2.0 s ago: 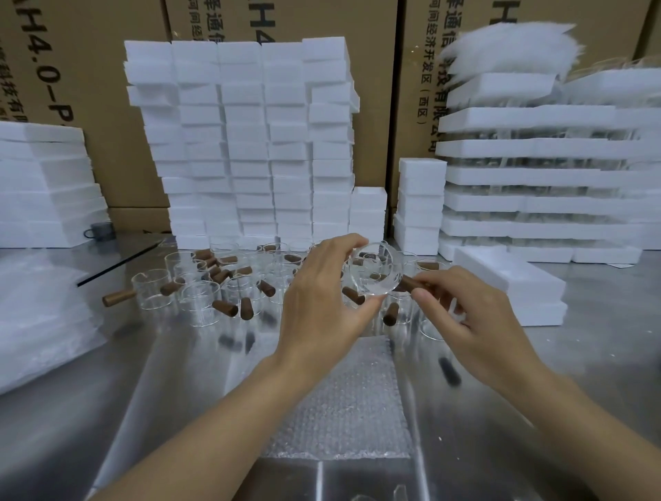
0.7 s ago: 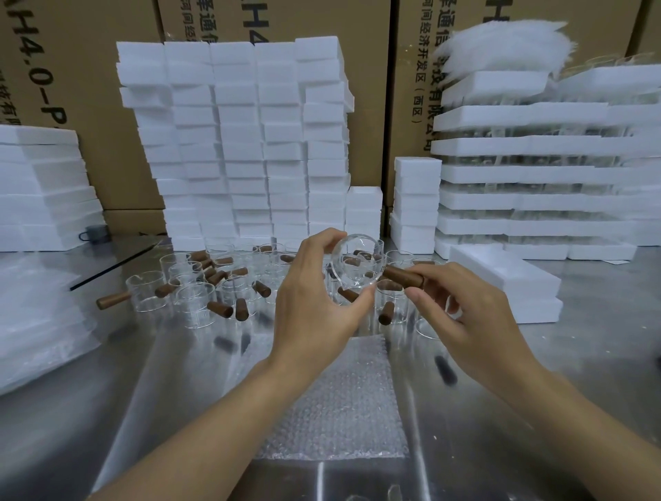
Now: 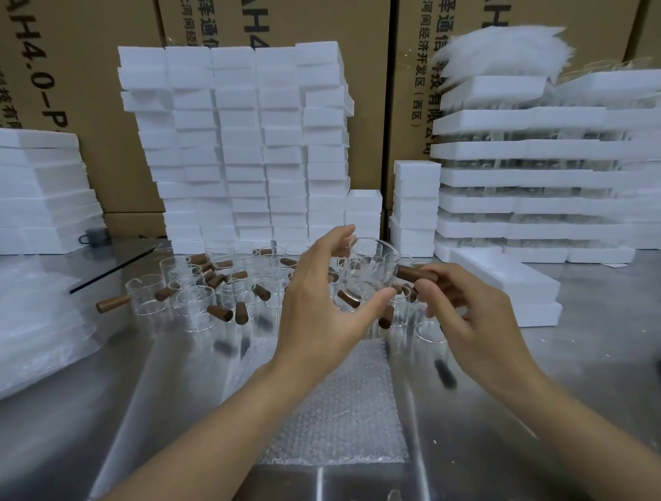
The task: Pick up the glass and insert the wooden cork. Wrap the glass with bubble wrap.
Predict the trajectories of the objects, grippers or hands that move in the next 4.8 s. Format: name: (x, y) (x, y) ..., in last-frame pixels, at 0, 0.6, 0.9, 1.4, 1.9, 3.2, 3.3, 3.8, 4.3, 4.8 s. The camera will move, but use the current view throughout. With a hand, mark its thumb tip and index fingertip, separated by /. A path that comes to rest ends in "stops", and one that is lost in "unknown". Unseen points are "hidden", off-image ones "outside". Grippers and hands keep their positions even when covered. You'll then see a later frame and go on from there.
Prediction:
glass cup with wooden handle: (372, 265) (371, 268) (371, 266) (377, 267) (382, 274) (367, 301) (367, 300) (388, 294) (382, 303) (378, 290)
left hand: (390, 292)/(351, 231) (390, 293)/(358, 236) (389, 291)/(356, 232) (390, 293)/(361, 232) (394, 294)/(367, 248) (372, 289)/(372, 294) (380, 293)/(380, 296) (389, 304)/(366, 274) (395, 320)/(386, 278) (393, 313)/(378, 264)
right hand: (423, 284)/(411, 277) (426, 271)/(409, 312) (426, 273)/(408, 314) (430, 273)/(414, 313) (408, 296)/(400, 300) (383, 367)/(391, 261) (376, 360)/(387, 267) (390, 328)/(410, 283) (385, 333)/(398, 281) (387, 332)/(397, 280)

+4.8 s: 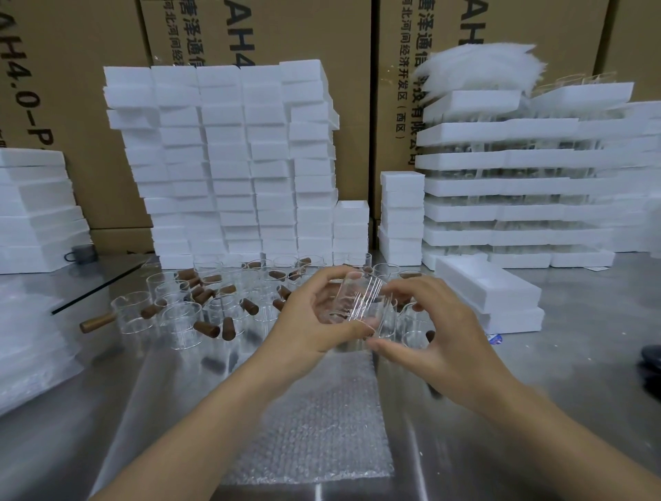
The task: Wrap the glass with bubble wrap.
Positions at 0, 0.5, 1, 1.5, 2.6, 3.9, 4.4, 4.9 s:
glass cup with wooden handle: (362, 303) (359, 313) (364, 307) (408, 268) (403, 305) hidden hidden (352, 297)
bubble wrap pouch: (315, 418) (315, 418) (315, 418) (313, 417) (338, 312) (400, 332) (423, 346) (383, 309)
left hand: (377, 325)/(361, 276) (366, 300)/(359, 291) (362, 286)/(348, 313) (363, 377)/(339, 384) (396, 320)/(392, 318) (357, 314)/(355, 273) (381, 325)/(366, 278) (351, 285)/(348, 271)
right hand: (371, 344)/(381, 292) (374, 328)/(379, 291) (382, 322)/(385, 328) (426, 285)/(415, 310) (382, 333)/(398, 358) unknown

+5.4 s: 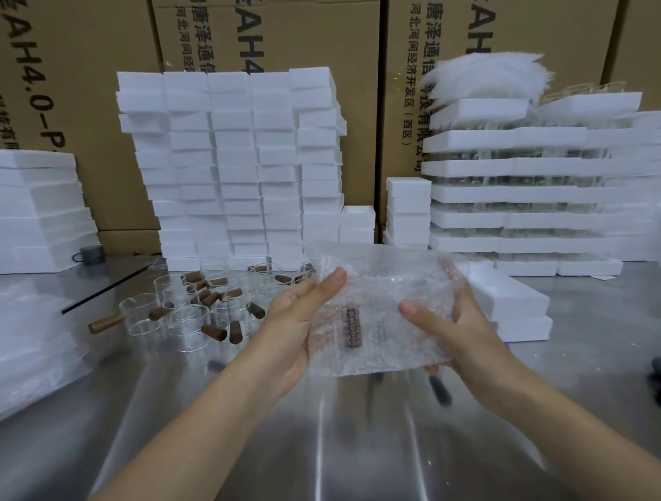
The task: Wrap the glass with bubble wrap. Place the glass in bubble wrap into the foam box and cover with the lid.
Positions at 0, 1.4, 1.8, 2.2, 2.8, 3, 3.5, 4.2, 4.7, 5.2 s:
glass cup with wooden handle: (356, 302) (380, 320) (385, 323) (383, 328) (374, 317) (374, 306) (370, 331) (364, 333) (364, 333) (359, 334)
bubble wrap pouch: (380, 310) (384, 326) (385, 329) (384, 331) (374, 317) (374, 306) (372, 331) (365, 333) stops
left hand: (343, 273)/(346, 276) (373, 289)/(394, 304) (378, 296)/(391, 315) (391, 311)/(385, 305) (386, 303)/(370, 291) (374, 300)/(357, 282) (403, 334)/(374, 305) (387, 315)/(387, 318) (392, 326)/(386, 311) (386, 337)/(378, 317)
right hand: (398, 309)/(430, 254) (404, 324)/(407, 299) (406, 309)/(416, 303) (396, 325)/(375, 330) (382, 332)/(383, 297) (374, 348)/(389, 294) (392, 351)/(388, 317) (389, 348)/(380, 319) (386, 333)/(383, 315) (378, 350)/(379, 327)

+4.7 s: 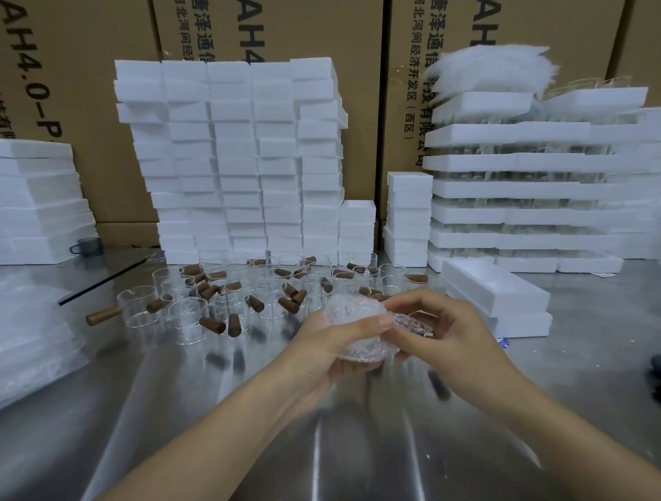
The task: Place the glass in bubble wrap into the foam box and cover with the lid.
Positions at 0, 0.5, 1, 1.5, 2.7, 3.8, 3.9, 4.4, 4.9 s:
glass cup with wooden handle: (365, 326) (359, 328) (326, 299) (280, 256) (334, 326) (329, 337) (331, 337) (329, 340) (345, 343)
bubble wrap pouch: (366, 326) (361, 328) (327, 299) (281, 256) (334, 326) (329, 335) (331, 335) (329, 338) (343, 342)
white foam box base: (500, 317) (500, 317) (500, 317) (331, 322) (337, 375) (339, 375) (341, 373) (344, 374) (367, 371)
white foam box lid: (496, 286) (496, 286) (496, 286) (496, 286) (496, 286) (496, 286) (496, 286) (496, 286) (460, 310)
left hand: (393, 320)/(386, 305) (386, 331)/(379, 311) (355, 298)/(338, 281) (300, 246)/(287, 233) (350, 330)/(329, 302) (338, 345)/(330, 306) (343, 346)/(331, 308) (327, 328)/(333, 298) (341, 381)/(348, 312)
right hand: (387, 327)/(383, 308) (378, 344)/(380, 321) (496, 311)/(513, 292) (395, 354)/(396, 336) (390, 398)/(397, 377) (378, 376)/(368, 342) (377, 373)/(367, 340) (498, 319)/(515, 292) (485, 303)/(487, 296)

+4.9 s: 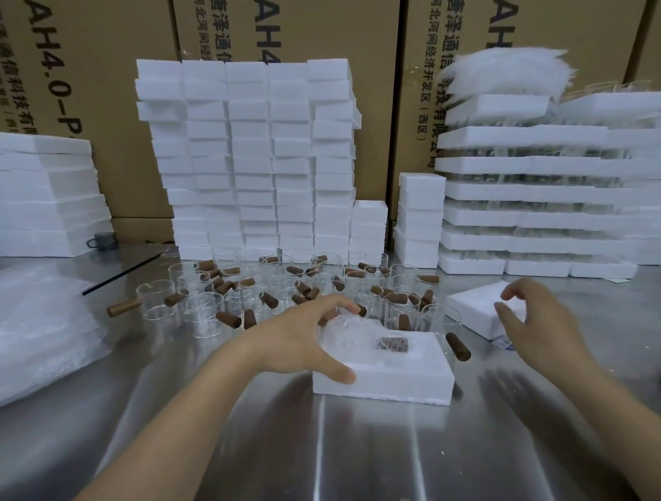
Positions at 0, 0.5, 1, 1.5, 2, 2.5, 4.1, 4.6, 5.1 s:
glass cup with wooden handle: (362, 340) (380, 340) (380, 340) (380, 340) hidden hidden hidden hidden hidden
bubble wrap pouch: (359, 339) (378, 340) (378, 340) (378, 340) hidden hidden hidden hidden hidden
white foam box base: (383, 368) (403, 372) (403, 372) (403, 372) (403, 372) (403, 372) hidden hidden hidden
white foam box lid: (487, 308) (523, 248) (414, 281) (420, 305) (431, 319) (428, 333) hidden hidden hidden
left hand: (357, 377)/(363, 310) (360, 288)/(356, 272) (372, 317)/(347, 241) (370, 348)/(357, 284) (375, 357)/(367, 291) (369, 373)/(365, 294) unknown
right hand: (498, 305)/(500, 298) (504, 285)/(504, 284) (469, 288)/(443, 282) (463, 299)/(443, 302) (465, 288)/(461, 307) (447, 308)/(451, 309) unknown

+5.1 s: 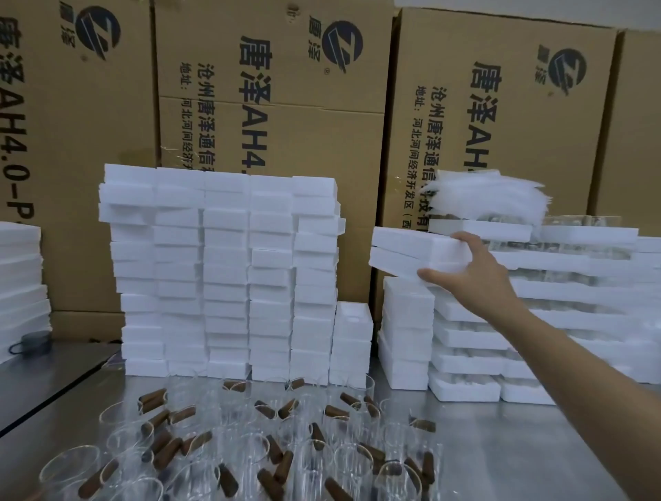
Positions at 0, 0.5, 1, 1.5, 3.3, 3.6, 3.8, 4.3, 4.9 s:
two-piece white foam box: (353, 327) (353, 327) (353, 327) (353, 327) hidden (479, 413) (510, 465) (521, 468) (521, 468)

